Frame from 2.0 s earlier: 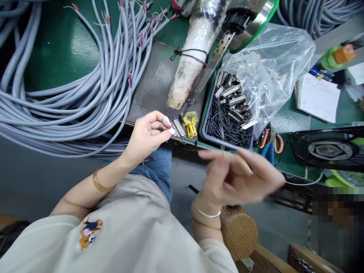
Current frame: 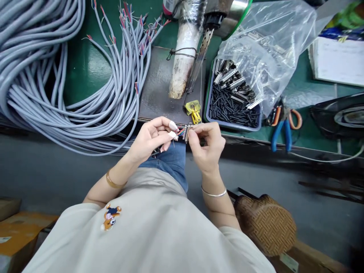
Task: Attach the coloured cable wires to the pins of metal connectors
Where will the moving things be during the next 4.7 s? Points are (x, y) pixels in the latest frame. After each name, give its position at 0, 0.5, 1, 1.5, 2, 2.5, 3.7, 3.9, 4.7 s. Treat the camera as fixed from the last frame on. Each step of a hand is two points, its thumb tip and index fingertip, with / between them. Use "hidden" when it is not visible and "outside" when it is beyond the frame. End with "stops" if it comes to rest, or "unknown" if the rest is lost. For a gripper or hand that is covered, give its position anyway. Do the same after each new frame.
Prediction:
metal D-sub connector: (186, 133) (185, 123) (186, 124) (183, 119) (183, 111) (186, 107) (183, 110) (184, 108) (189, 112)
grey cable with coloured wires: (175, 133) (179, 129) (180, 130) (177, 124) (177, 114) (179, 108) (178, 113) (178, 110) (182, 116)
left hand: (181, 135)/(175, 130) (185, 134)/(179, 134) (186, 134)/(177, 132) (184, 126)/(172, 126) (181, 118)/(173, 118) (180, 112)/(176, 113) (182, 117)/(174, 117) (181, 114)/(175, 114) (184, 120)/(179, 120)
right hand: (188, 131)/(191, 135) (206, 123)/(203, 122) (193, 130)/(191, 131) (193, 131)/(193, 130) (188, 125)/(188, 129) (190, 118)/(191, 121) (189, 121)/(188, 122) (189, 118)/(188, 120) (194, 117)/(194, 119)

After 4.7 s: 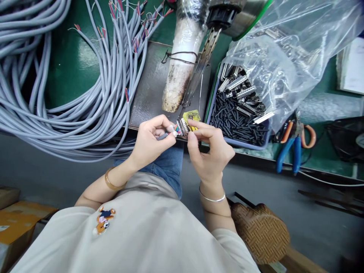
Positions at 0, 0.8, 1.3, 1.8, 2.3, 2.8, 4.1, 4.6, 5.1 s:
metal D-sub connector: (183, 127) (169, 133) (190, 152) (177, 133) (179, 131) (179, 130) (178, 139) (175, 130) (176, 121)
grey cable with coloured wires: (175, 131) (161, 144) (177, 156) (170, 141) (172, 140) (171, 140) (173, 148) (168, 136) (170, 126)
thin solder wire: hidden (201, 89) (223, 98) (214, 110) (196, 111) stops
left hand: (177, 136)/(171, 135) (163, 150)/(161, 147) (175, 159)/(177, 158) (173, 146)/(168, 150) (173, 145)/(169, 148) (173, 145)/(169, 147) (173, 155)/(173, 158) (172, 138)/(164, 142) (171, 130)/(165, 132)
right hand: (188, 134)/(188, 136) (172, 155)/(176, 155) (233, 120)/(229, 125) (234, 126)/(229, 126) (190, 142)/(186, 145) (192, 141)/(189, 146) (181, 143)/(177, 137) (206, 141)/(210, 134) (184, 134)/(188, 141)

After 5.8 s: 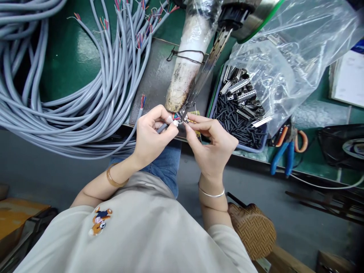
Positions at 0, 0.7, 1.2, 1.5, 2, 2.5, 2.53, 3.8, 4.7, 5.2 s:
metal D-sub connector: (183, 117) (182, 118) (181, 118) (181, 119) (180, 127) (179, 139) (178, 139) (177, 140) (179, 123) (183, 117)
grey cable with coloured wires: (174, 119) (174, 120) (173, 123) (173, 123) (174, 132) (169, 139) (168, 139) (167, 141) (169, 131) (172, 122)
left hand: (175, 124)/(168, 127) (175, 126)/(167, 128) (176, 128)/(168, 129) (176, 129)/(168, 130) (174, 139)/(179, 138) (175, 139)/(173, 141) (176, 141)/(173, 143) (171, 141)/(173, 142) (172, 132)/(173, 132) (175, 123)/(175, 124)
right hand: (187, 127)/(186, 129) (183, 126)/(185, 130) (185, 130)/(184, 134) (184, 128)/(184, 133) (186, 134)/(186, 140) (186, 140)/(185, 143) (186, 140)/(185, 143) (181, 145)/(181, 149) (186, 137)/(187, 137) (185, 127)/(184, 130)

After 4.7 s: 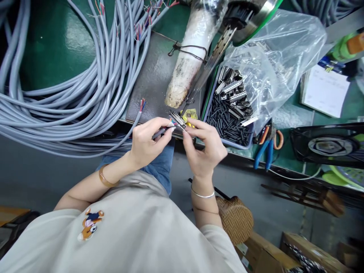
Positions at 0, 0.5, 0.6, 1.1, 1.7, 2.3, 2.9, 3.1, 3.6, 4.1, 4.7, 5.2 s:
metal D-sub connector: (178, 120) (183, 113) (183, 113) (178, 115) (182, 114) (179, 116) (179, 131) (178, 140) (180, 142) (181, 148) (179, 153) hidden
grey cable with coloured wires: (168, 127) (172, 118) (171, 118) (170, 119) (172, 118) (170, 122) (168, 133) (167, 139) (165, 143) (166, 147) (164, 156) hidden
grey cable with coloured wires: (140, 111) (140, 111) (140, 111) (140, 111) (140, 111) (140, 111) (140, 111) (140, 111) (142, 117) (159, 132) (153, 125) (172, 139)
left hand: (171, 128)/(173, 128) (174, 119)/(174, 120) (175, 119)/(173, 120) (176, 120)/(171, 120) (174, 121)/(172, 123) (173, 126)/(172, 128) (174, 131)/(174, 134) (181, 137)/(175, 142) (137, 129)/(135, 123) (150, 149)/(148, 141) (160, 141)/(152, 131) (181, 149)/(172, 140)
right hand: (185, 133)/(186, 133) (184, 124)/(184, 126) (185, 123)/(184, 126) (184, 123)/(183, 126) (183, 122)/(183, 126) (183, 127)/(183, 131) (180, 138)/(181, 141) (182, 138)/(184, 143) (184, 137)/(189, 144) (186, 142)/(190, 147) (185, 154)/(189, 159) (212, 148)/(202, 143)

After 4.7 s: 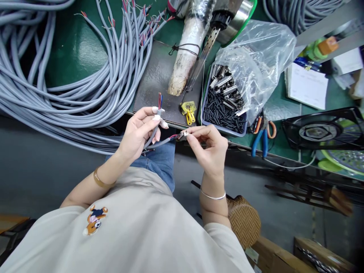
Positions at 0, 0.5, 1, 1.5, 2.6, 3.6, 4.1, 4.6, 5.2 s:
grey cable with coloured wires: (160, 111) (177, 123) (179, 122) (178, 121) (179, 120) (175, 119) (179, 121) (180, 123) (178, 121)
left hand: (168, 119)/(160, 115) (185, 128)/(177, 124) (183, 127)/(180, 116) (182, 125)/(177, 122) (183, 126)/(178, 125) (175, 119)/(170, 128) (183, 125)/(174, 128) (182, 129)/(175, 130) (182, 124)/(172, 127)
right hand: (188, 135)/(192, 140) (212, 122)/(203, 121) (187, 121)/(184, 124) (188, 120)/(185, 120) (184, 120)/(181, 124) (181, 124)/(178, 125) (188, 122)/(185, 122) (182, 125)/(181, 129) (181, 122)/(178, 124)

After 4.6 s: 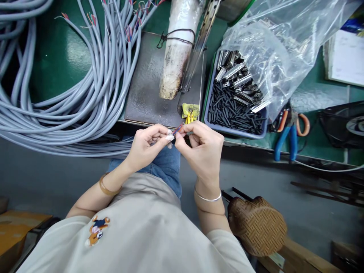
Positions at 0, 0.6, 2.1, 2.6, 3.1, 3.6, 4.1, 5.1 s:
right hand: (179, 133)/(177, 139) (176, 130)/(174, 132) (178, 132)/(174, 134) (178, 132)/(175, 135) (177, 129)/(176, 136) (178, 129)/(180, 135) (177, 130)/(177, 134) (179, 132)/(181, 135)

